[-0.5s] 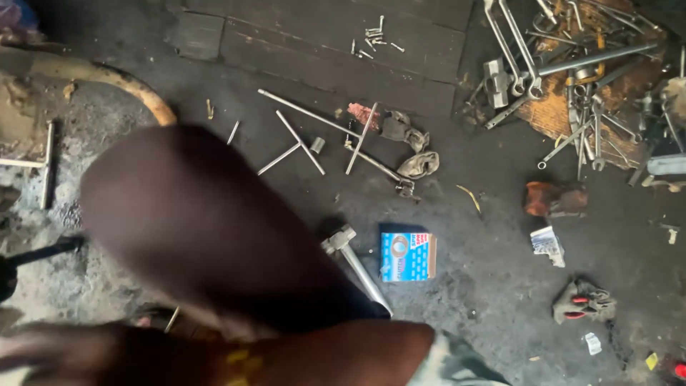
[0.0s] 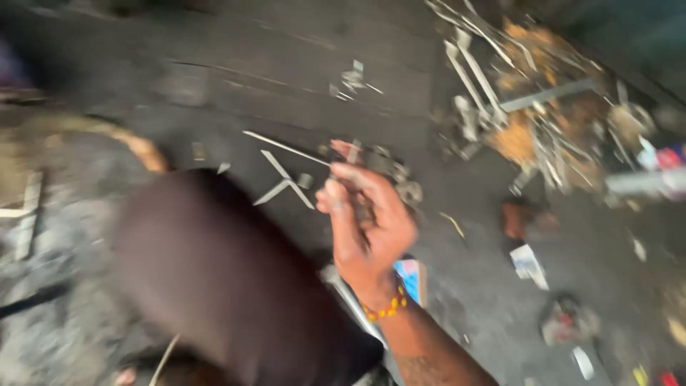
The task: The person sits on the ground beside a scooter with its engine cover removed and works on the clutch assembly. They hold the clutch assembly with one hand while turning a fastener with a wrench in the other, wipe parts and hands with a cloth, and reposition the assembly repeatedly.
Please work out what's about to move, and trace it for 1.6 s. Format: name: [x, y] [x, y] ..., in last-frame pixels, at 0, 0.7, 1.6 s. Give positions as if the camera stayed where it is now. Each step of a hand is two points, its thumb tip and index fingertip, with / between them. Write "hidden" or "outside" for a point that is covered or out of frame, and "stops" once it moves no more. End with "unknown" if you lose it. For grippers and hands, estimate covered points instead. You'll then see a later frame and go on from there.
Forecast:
dirty off-white cloth: hidden [69, 353] [113, 316]
left hand: [26, 281]/[41, 259] [55, 342]/[56, 327] [118, 324]/[110, 323]
right hand: [337, 187]/[340, 169] [128, 371]/[84, 311] [119, 330]/[89, 284]

